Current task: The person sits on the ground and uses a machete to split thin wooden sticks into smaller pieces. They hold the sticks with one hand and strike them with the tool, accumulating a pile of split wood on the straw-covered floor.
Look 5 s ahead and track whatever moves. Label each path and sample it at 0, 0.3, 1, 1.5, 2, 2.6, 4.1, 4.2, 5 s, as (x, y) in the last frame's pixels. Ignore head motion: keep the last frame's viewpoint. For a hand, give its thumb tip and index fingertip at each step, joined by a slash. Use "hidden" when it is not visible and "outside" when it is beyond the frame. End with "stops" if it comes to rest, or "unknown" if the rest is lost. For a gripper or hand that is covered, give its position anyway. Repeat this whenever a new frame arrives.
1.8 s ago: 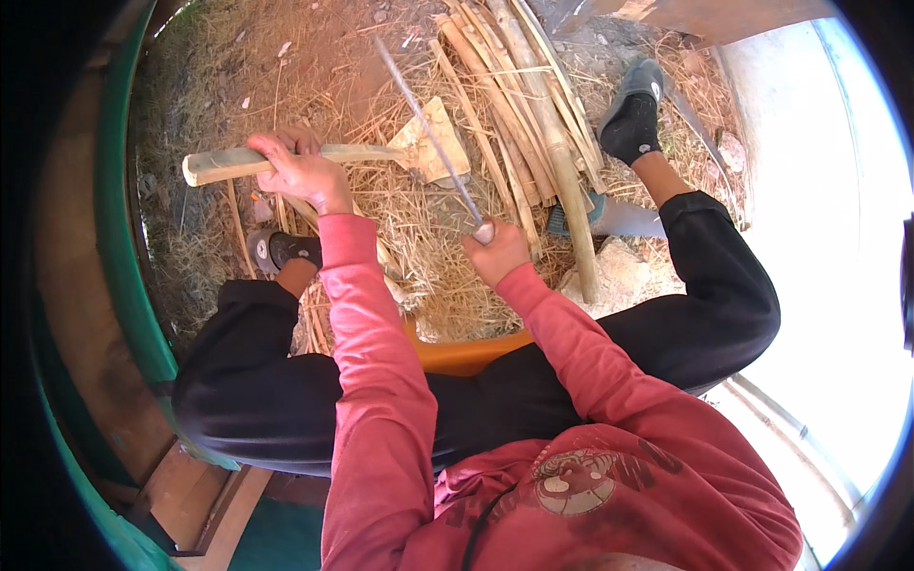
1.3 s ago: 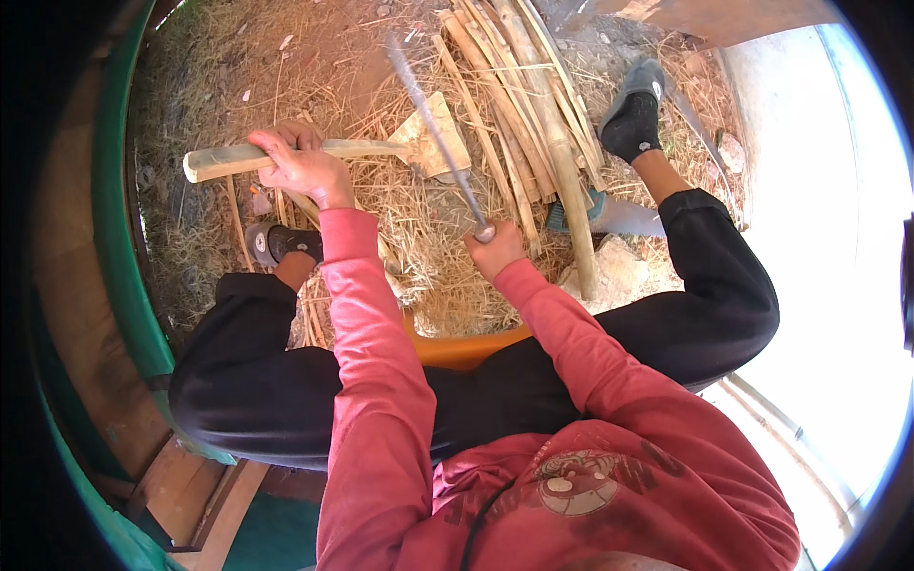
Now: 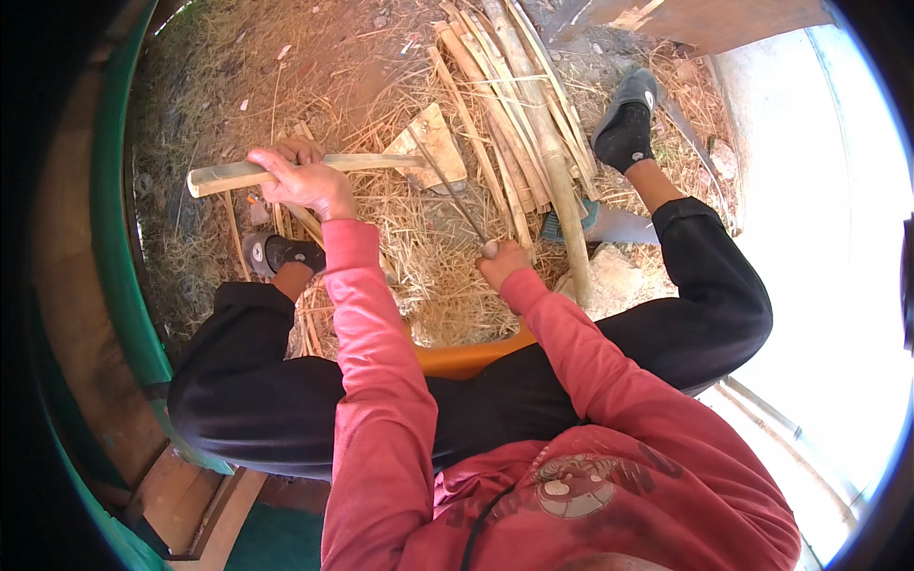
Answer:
machete: (454, 197) (455, 184) (448, 179) (448, 199) (457, 166) (579, 116) (411, 136) (433, 119) (500, 132)
split bamboo stick: (323, 164) (323, 160) (318, 165) (317, 166) (314, 226) (333, 231) hidden hidden hidden
thin split bamboo stick: (473, 133) (473, 133) (473, 133) (473, 133) (473, 133) (473, 133) (362, 174) (343, 151) (316, 134)
left hand: (248, 154)/(295, 168) (253, 147)/(296, 160) (261, 135)/(291, 147) (249, 141)/(282, 149) (264, 145)/(279, 154) (501, 203)/(488, 207) (310, 92)/(288, 72) (298, 92)/(260, 67) (250, 105)/(261, 107)
right hand: (479, 255)/(491, 257) (478, 259)/(490, 263) (471, 260)/(482, 254) (469, 258)/(478, 253) (476, 237)/(481, 221) (540, 185)/(542, 175) (446, 243)/(440, 220) (449, 230)/(445, 209) (484, 206)/(484, 202)

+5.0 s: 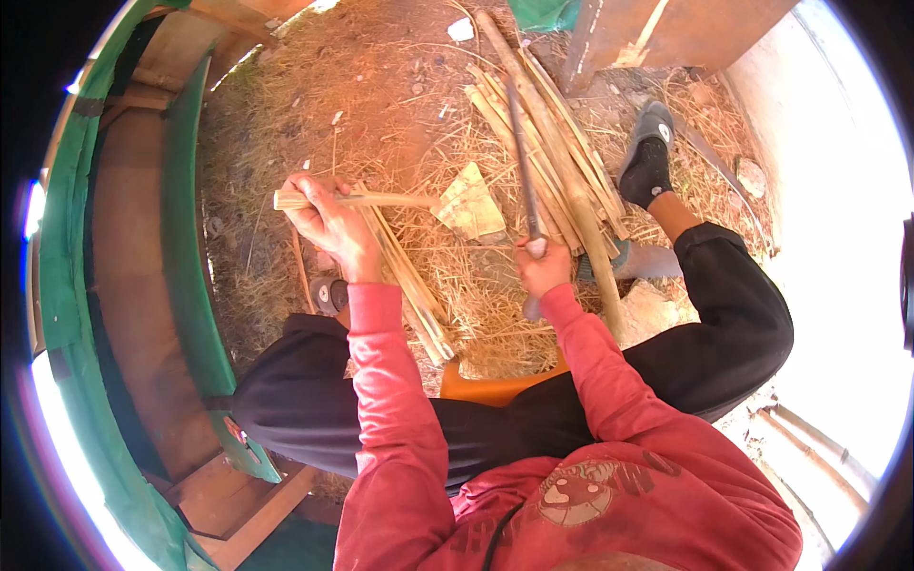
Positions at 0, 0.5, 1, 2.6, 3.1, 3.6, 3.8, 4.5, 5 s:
machete: (526, 186) (482, 209) (491, 240) (484, 202) (503, 241) (504, 225) (516, 202) (564, 178) (624, 162)
thin split bamboo stick: (366, 200) (390, 204) (380, 213) (396, 200) (391, 203) (336, 241) (374, 279) (422, 237) (422, 237)
left hand: (310, 180)/(319, 181) (317, 195)/(332, 207) (314, 209)/(324, 215) (343, 169)/(351, 173) (338, 168)/(348, 173) (250, 192)/(268, 183) (296, 190)/(317, 192) (470, 209)/(450, 193) (559, 232)/(535, 222)
right hand: (516, 253)/(517, 249) (499, 278)/(510, 273) (509, 290)/(522, 285) (506, 274)/(517, 266) (517, 290)/(529, 289) (519, 280)/(531, 275) (520, 263)/(528, 265) (551, 241)/(556, 248) (580, 216)/(583, 222)

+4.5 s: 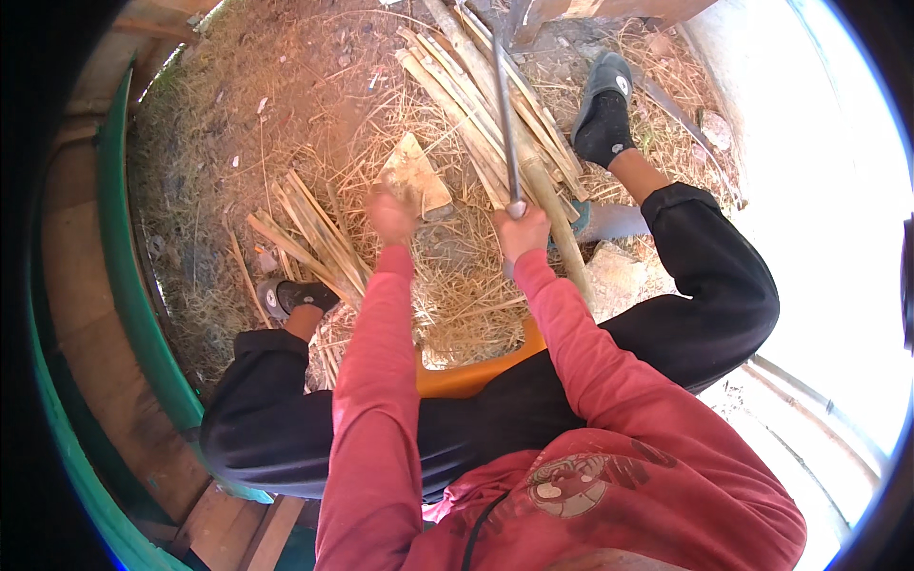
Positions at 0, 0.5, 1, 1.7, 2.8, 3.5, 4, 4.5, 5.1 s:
machete: (508, 140) (577, 118) (511, 88) (421, 148) (420, 180) (412, 189) (433, 224) (437, 228) (438, 234)
flat split bamboo stick: (453, 126) (448, 128) (310, 134) (232, 238) (296, 229) (296, 227) (298, 225) (288, 239) (292, 240)
left hand: (407, 186)/(383, 172) (508, 198)/(480, 190) (293, 148)/(300, 132) (83, 275)/(116, 271) (209, 259)/(248, 244) (205, 251)/(251, 237) (206, 248)/(250, 232) (190, 268)/(233, 262) (188, 276)/(226, 267)
right hand: (500, 211)/(507, 217) (532, 182)/(536, 188) (488, 188)/(494, 191) (455, 250)/(460, 238) (457, 261)/(466, 251) (458, 273)/(467, 260) (469, 269)/(478, 260) stops

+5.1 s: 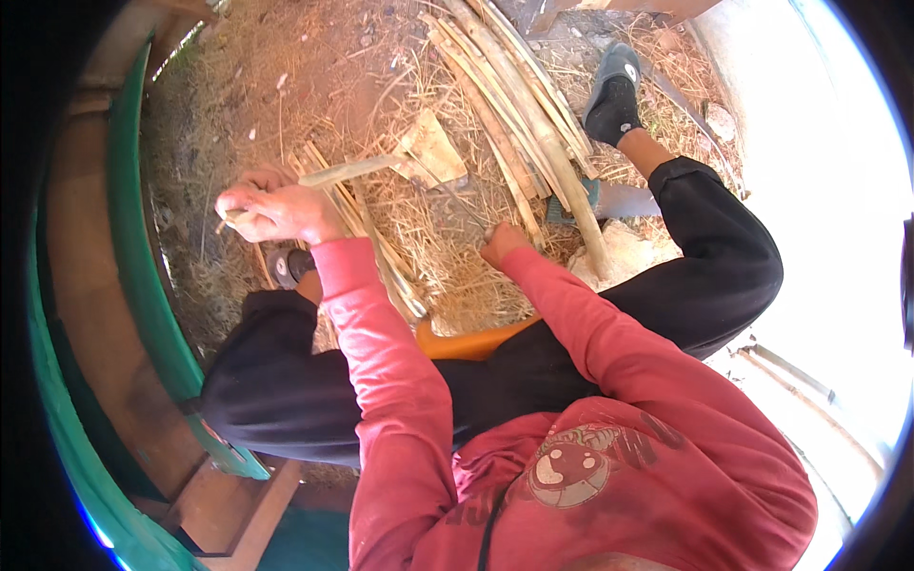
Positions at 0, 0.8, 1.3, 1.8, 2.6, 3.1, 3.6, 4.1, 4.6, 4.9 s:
machete: (457, 204) (460, 198) (461, 192) (460, 207) (512, 78) (467, 100) (529, 80) (624, 87) (610, 74) (625, 75)
flat split bamboo stick: (328, 177) (327, 179) (321, 179) (314, 188) (345, 208) (330, 203) (333, 250) (346, 234) hidden hidden
left hand: (221, 198)/(258, 199) (222, 190)/(260, 194) (212, 206)/(248, 205) (203, 203)/(240, 211) (132, 294)/(156, 286) (289, 179)/(296, 182) (335, 218)/(312, 219) (539, 193)/(515, 190) (528, 187)/(506, 184) (548, 150)/(528, 157)
right hand: (481, 244)/(491, 234) (479, 245)/(484, 249) (491, 245)/(502, 237) (489, 247)/(498, 236) (478, 172)/(483, 170) (469, 186)/(477, 192) (511, 156)/(517, 161) (568, 131)/(568, 143) (559, 134)/(560, 147) (569, 133)/(569, 146)

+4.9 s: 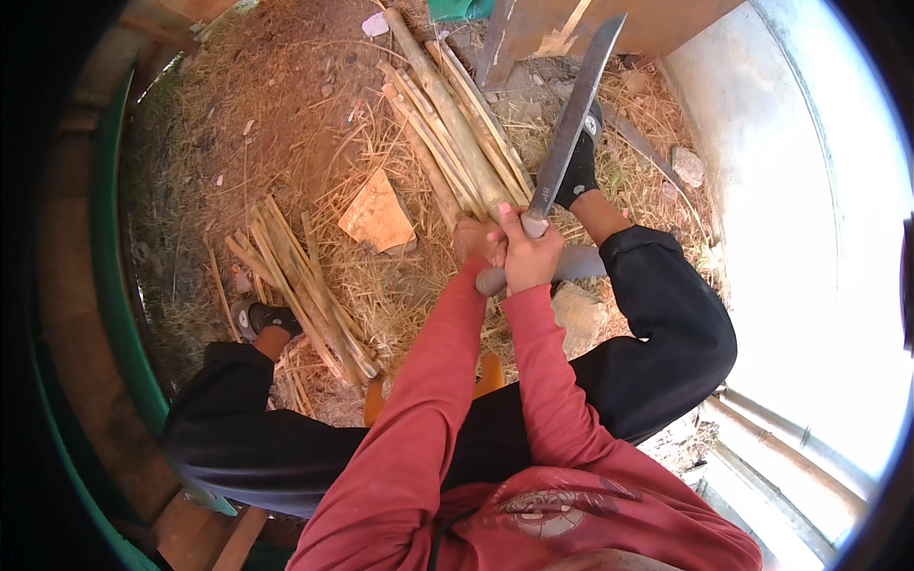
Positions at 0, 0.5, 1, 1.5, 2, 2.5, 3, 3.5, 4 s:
machete: (566, 136) (569, 128) (532, 136) (386, 186) (404, 161) (385, 168) (425, 230) (401, 253) (400, 240)
wide split bamboo stick: (430, 167) (424, 166) (403, 193) (265, 214) (269, 193) (340, 271) (265, 266) (264, 255) (258, 253)
left hand: (494, 211)/(475, 217) (473, 197)/(463, 204) (402, 201)/(408, 207) (270, 195)/(274, 190) (293, 198)/(273, 175) (384, 259)/(364, 244) (180, 252)/(201, 267) (196, 238)/(227, 259) (206, 235)/(226, 262)
right hand: (501, 206)/(503, 219) (503, 205)/(506, 214) (485, 213)/(491, 225) (404, 257)/(404, 273) (396, 279)/(403, 258) (390, 264)/(386, 264) (434, 285)/(452, 280) (424, 301)/(439, 295) (428, 297)/(442, 292)

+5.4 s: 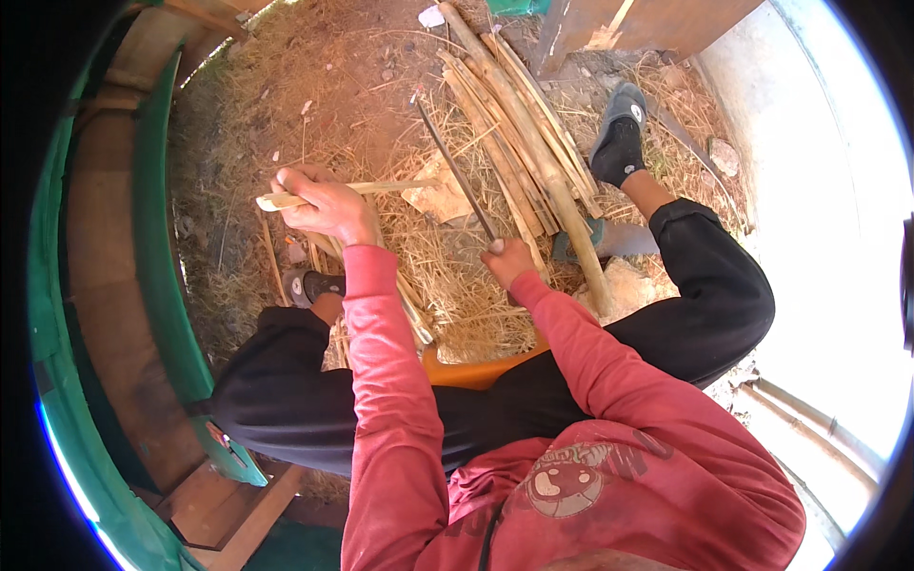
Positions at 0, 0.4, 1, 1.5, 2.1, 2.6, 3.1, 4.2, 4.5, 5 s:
machete: (463, 183) (471, 218) (466, 215) (473, 230) (470, 235) (448, 218) (436, 183) (444, 188) (472, 232) (463, 225)
wide split bamboo stick: (357, 188) (360, 183) (357, 192) (349, 196) (350, 207) (341, 212) (343, 213) (331, 217) (335, 217) (319, 225)
left hand: (285, 167)/(313, 175) (282, 162)/(308, 175) (284, 165)/(314, 171) (280, 167)/(307, 183) (281, 183)/(303, 213) (280, 195)/(297, 224) (281, 190)/(298, 218) (287, 192)/(305, 219) (293, 186)/(308, 214) (257, 193)/(274, 217)
right hand: (483, 255)/(492, 254) (491, 268)/(506, 265) (488, 263)/(502, 260) (498, 270)/(511, 270) (488, 281)/(503, 278) (474, 279)/(483, 278) (467, 266)/(479, 263) (483, 261)/(491, 254) (500, 273)/(509, 268) (495, 264)/(508, 262)

